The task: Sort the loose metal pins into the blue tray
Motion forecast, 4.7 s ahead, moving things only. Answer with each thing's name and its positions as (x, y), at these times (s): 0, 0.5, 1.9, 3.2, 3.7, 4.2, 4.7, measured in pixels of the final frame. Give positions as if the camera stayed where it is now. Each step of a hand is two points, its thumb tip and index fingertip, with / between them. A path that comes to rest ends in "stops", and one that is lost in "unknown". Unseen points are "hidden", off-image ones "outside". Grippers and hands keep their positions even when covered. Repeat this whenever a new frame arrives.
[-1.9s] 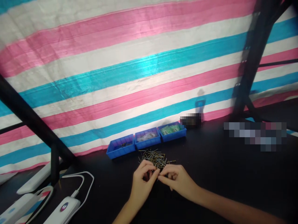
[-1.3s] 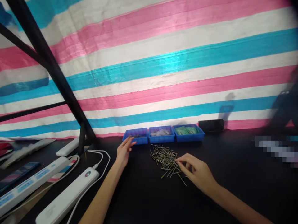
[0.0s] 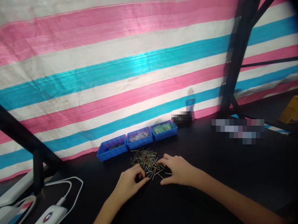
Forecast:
left hand: (147, 178)/(145, 180) (148, 175)/(151, 176) (146, 171)/(147, 170) (149, 174)/(149, 168) (150, 175)/(152, 172) (149, 172)/(151, 170) (152, 179)/(157, 172)
right hand: (163, 185)/(158, 164) (161, 172)/(158, 167) (160, 170)/(161, 168) (158, 164)/(156, 164) (156, 172)/(153, 172) (155, 171)/(151, 168) (153, 180)/(150, 176)

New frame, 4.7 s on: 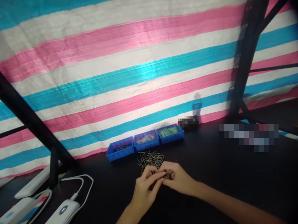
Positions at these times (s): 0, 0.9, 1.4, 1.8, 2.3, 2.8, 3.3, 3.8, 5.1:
small bunch of metal pins: (163, 174) (145, 160) (112, 153) hidden hidden hidden hidden hidden hidden
left hand: (160, 180)/(165, 174) (145, 162)/(147, 160) (114, 154)/(113, 149) (125, 154)/(125, 147) (156, 169)/(152, 155) (155, 168)/(152, 158) (148, 167)/(151, 162) (150, 172)/(154, 171) (153, 156)/(151, 149)
right hand: (161, 181)/(158, 177) (165, 161)/(165, 160) (167, 164)/(165, 162) (170, 179)/(163, 159) (167, 171)/(163, 162) (157, 158)/(159, 157) (158, 146)/(159, 149) (161, 145)/(161, 147) (157, 150)/(156, 146)

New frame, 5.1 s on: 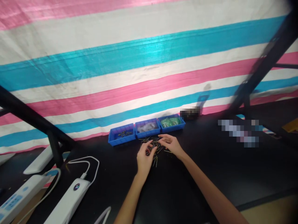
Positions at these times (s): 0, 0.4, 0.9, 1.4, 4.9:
small bunch of metal pins: (155, 144) (155, 144) (153, 145) (134, 136) hidden
left hand: (156, 148)/(153, 141) (154, 146)/(154, 144) (154, 147)/(153, 146) (136, 136)/(134, 134) unknown
right hand: (160, 142)/(158, 137) (156, 146)/(154, 143) (156, 147)/(155, 148) (166, 135)/(164, 135) (210, 136)/(204, 136)

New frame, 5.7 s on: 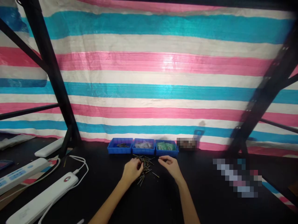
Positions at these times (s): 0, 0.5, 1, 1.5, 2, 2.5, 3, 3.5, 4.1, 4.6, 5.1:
small bunch of metal pins: hidden hidden hidden (145, 163) (144, 163) (144, 160) (122, 149) (121, 146) hidden hidden hidden
left hand: (143, 163)/(141, 167) (144, 167)/(146, 166) (146, 168)/(148, 167) (148, 169)/(149, 168) (146, 166)/(147, 165) (144, 162)/(145, 160) (124, 150)/(123, 148) (123, 149)/(121, 145) (130, 153)/(131, 150) (144, 171)/(144, 168) (144, 172)/(145, 169)
right hand: (161, 160)/(161, 159) (156, 169)/(155, 168) (155, 161)/(154, 161) (146, 164)/(145, 163) (146, 163)/(146, 163) (147, 162)/(147, 163) (146, 164)/(146, 166) (143, 170)/(142, 171) (143, 175)/(147, 163) (146, 172)/(148, 165) (149, 168)/(147, 166)

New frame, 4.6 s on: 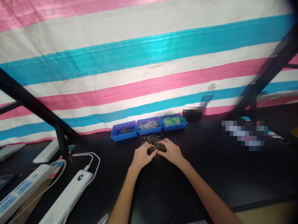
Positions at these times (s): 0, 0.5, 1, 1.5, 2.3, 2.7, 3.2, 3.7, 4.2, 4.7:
small bunch of metal pins: hidden hidden hidden (155, 145) (156, 144) (156, 145) (156, 145) (154, 144) (156, 143) (124, 137)
left hand: (156, 151)/(155, 148) (156, 152)/(157, 148) (154, 148)/(155, 147) (154, 147)/(154, 146) (156, 145)/(157, 143) (156, 145)/(156, 142) (156, 145)/(156, 143) (155, 144)/(153, 143) (157, 145)/(155, 144) (126, 138)/(125, 136)
right hand: (158, 151)/(158, 143) (160, 146)/(158, 145) (160, 144)/(158, 145) (160, 144)/(159, 145) (157, 144)/(157, 145) (156, 148)/(155, 149) (156, 147)/(154, 148) (155, 148)/(154, 150) (158, 142)/(156, 141) (159, 142)/(158, 141)

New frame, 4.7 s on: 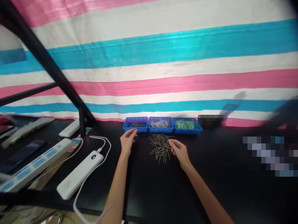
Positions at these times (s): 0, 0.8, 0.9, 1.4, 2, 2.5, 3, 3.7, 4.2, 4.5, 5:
left hand: (137, 131)/(136, 129) (139, 129)/(136, 123) (141, 129)/(139, 124) (163, 156)/(157, 152) (162, 154)/(160, 151) (163, 149)/(162, 149) (160, 146)/(163, 146) (159, 144)/(163, 142) (163, 145)/(164, 144) (167, 148)/(167, 146) (165, 145)/(165, 145)
right hand: (169, 142)/(168, 141) (166, 144)/(165, 143) (166, 144)/(165, 143) (169, 159)/(170, 143) (168, 154)/(167, 144) (170, 151)/(167, 144) (170, 151)/(167, 145) (170, 152)/(167, 145) (168, 149)/(167, 146) (168, 148)/(167, 142) (168, 147)/(166, 145)

